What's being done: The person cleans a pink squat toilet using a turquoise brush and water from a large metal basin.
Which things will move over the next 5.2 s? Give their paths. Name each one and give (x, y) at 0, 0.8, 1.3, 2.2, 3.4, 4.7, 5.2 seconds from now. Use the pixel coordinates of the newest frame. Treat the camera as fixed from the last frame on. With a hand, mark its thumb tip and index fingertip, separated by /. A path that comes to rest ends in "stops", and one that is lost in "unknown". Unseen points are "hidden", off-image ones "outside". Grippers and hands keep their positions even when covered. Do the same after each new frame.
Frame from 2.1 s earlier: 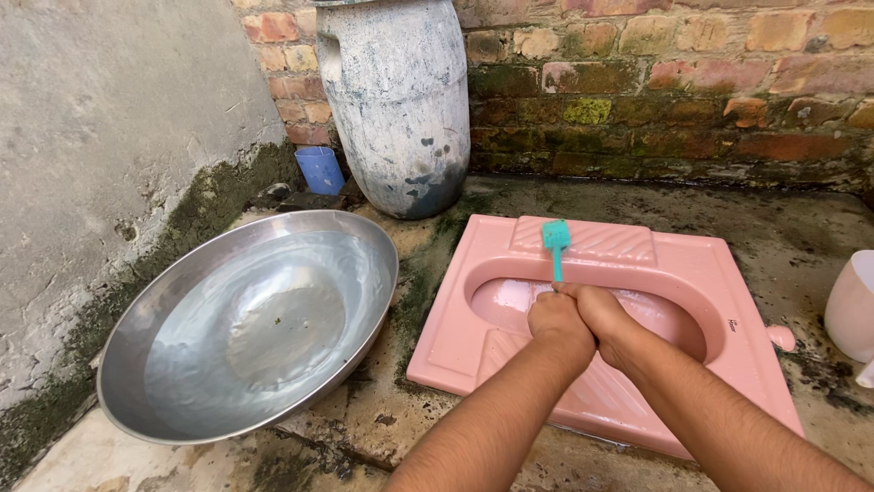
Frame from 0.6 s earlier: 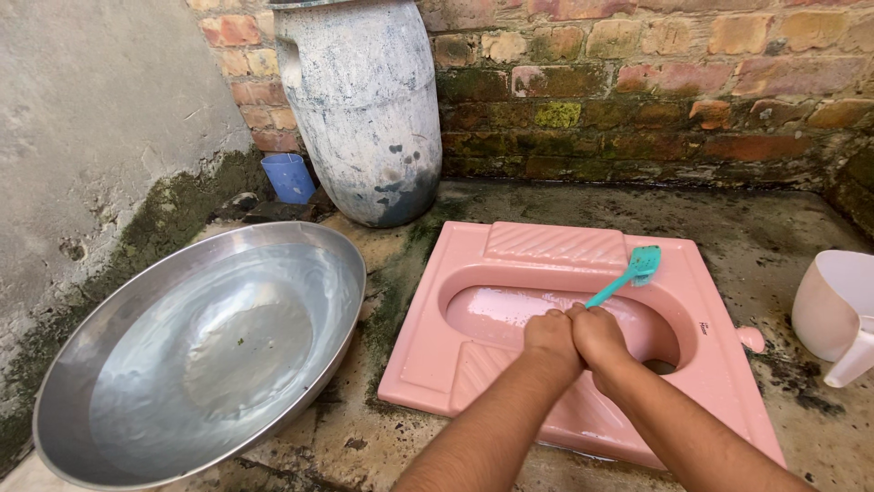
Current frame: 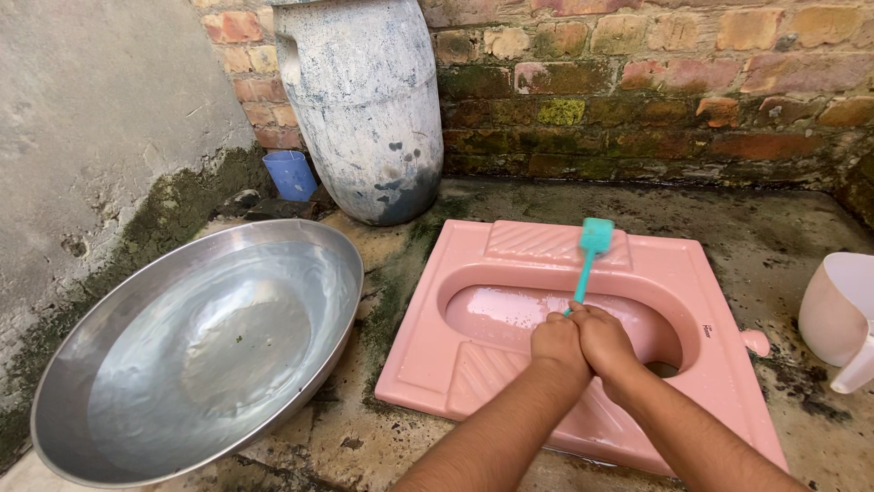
turquoise toilet brush: (589, 265) (492, 258) (449, 257) (516, 262) (647, 286) (700, 285) (685, 301)
left hand: (587, 357)/(570, 331) (502, 351)/(500, 341) (468, 338)/(452, 320) (512, 357)/(501, 344) (646, 378)/(618, 356) (627, 341)/(614, 316) (633, 348)/(625, 324)
right hand: (576, 308)/(564, 313) (497, 294)/(488, 305) (444, 292)/(437, 304) (497, 308)/(496, 317) (625, 322)/(612, 335) (715, 348)/(717, 329) (673, 361)/(687, 353)

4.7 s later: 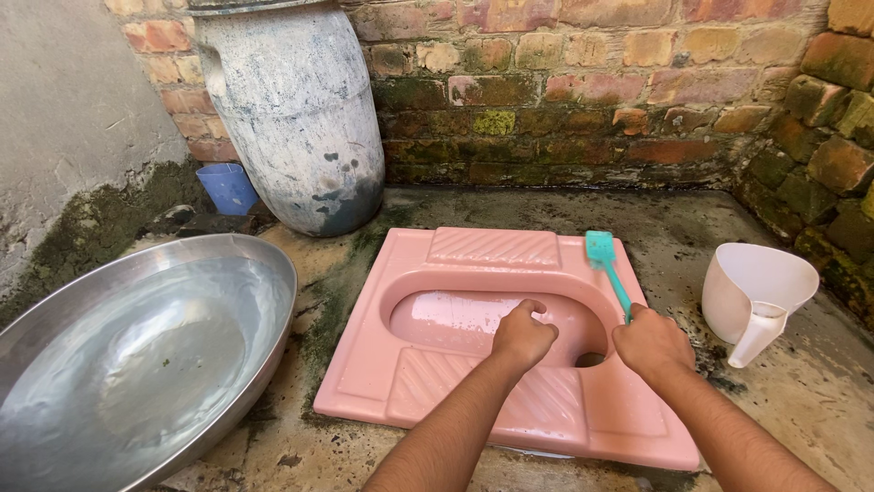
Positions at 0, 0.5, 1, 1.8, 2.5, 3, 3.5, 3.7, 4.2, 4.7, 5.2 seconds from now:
turquoise toilet brush: (612, 277) (598, 292) (628, 315) (636, 348) (643, 334) (603, 354) (603, 354) (575, 361) (492, 356) (476, 359) (442, 340)
left hand: (550, 332)/(540, 310) (554, 338)/(549, 317) (542, 340)/(543, 323) (553, 356)/(554, 336) (565, 368)/(568, 344) (538, 362)/(541, 339) (523, 363)/(528, 339) (519, 363)/(524, 342) (486, 354)/(483, 343) (462, 355)/(457, 341) (422, 345)/(421, 334)
right hand: (625, 333)/(628, 316) (590, 347)/(603, 340) (610, 399)/(615, 389) (609, 442)/(614, 428) (638, 436)/(646, 408) (607, 454)/(617, 435) (613, 409)/(624, 396) (586, 386)/(594, 398) (526, 370)/(522, 355) (494, 373)/(492, 359) (493, 374)/(482, 349)

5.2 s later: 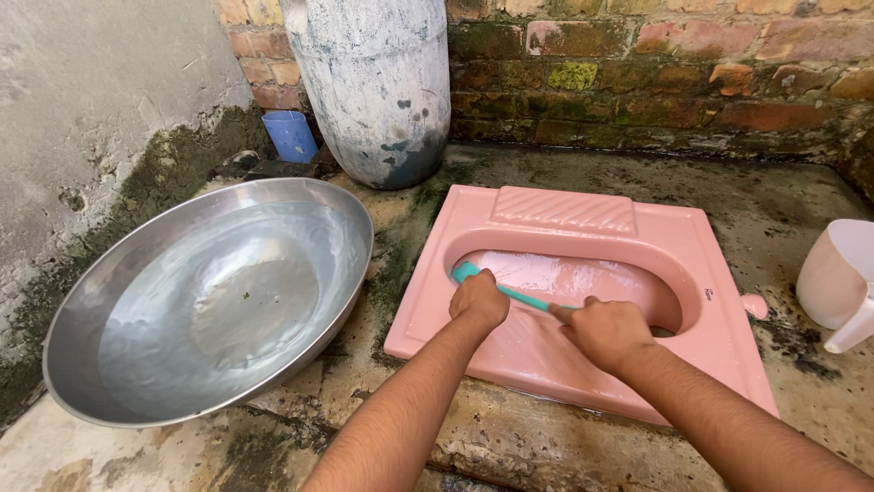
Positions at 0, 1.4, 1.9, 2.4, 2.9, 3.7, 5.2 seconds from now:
turquoise toilet brush: (512, 294) (614, 309) (553, 294) (562, 317) (550, 303) (552, 283) (571, 299)
left hand: (492, 297)/(489, 287) (503, 302)/(501, 287) (519, 304)/(515, 293) (572, 286)/(562, 316) (519, 322)/(516, 310) (531, 311)/(528, 303) (539, 321)/(535, 312)
right hand: (566, 331)/(553, 306) (721, 337)/(688, 320) (609, 327)/(593, 319) (581, 302)/(565, 322) (596, 345)/(582, 334) (644, 321)/(631, 328) (636, 329)/(629, 335)

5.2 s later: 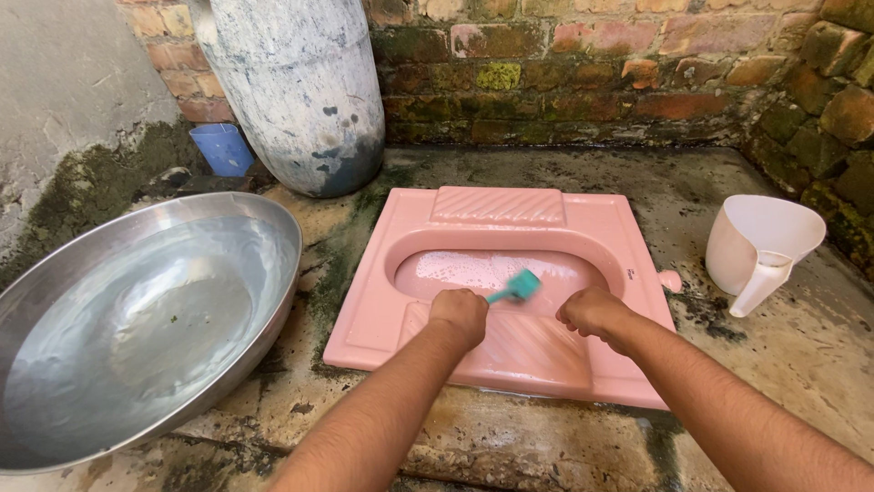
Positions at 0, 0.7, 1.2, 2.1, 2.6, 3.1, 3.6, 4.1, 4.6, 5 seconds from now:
turquoise toilet brush: (504, 292) (511, 283) (531, 292) (556, 296) (564, 306) (538, 279) (501, 300) (483, 288) (552, 286) (523, 297)
left hand: (476, 317)/(473, 308) (484, 315)/(477, 301) (500, 317)/(496, 301) (560, 291)/(570, 304) (528, 285)/(537, 312) (500, 295)/(504, 308) (489, 289)/(485, 301) (480, 280)/(472, 295) (475, 279)/(468, 299) (509, 295)/(502, 308)
right hand: (565, 315)/(562, 321) (592, 319)/(588, 323) (591, 320)/(590, 327) (555, 285)/(552, 308) (556, 315)/(562, 320) (575, 307)/(570, 301) (535, 311)/(522, 306) (523, 315)/(508, 299) (604, 305)/(603, 297) (575, 315)/(563, 302)

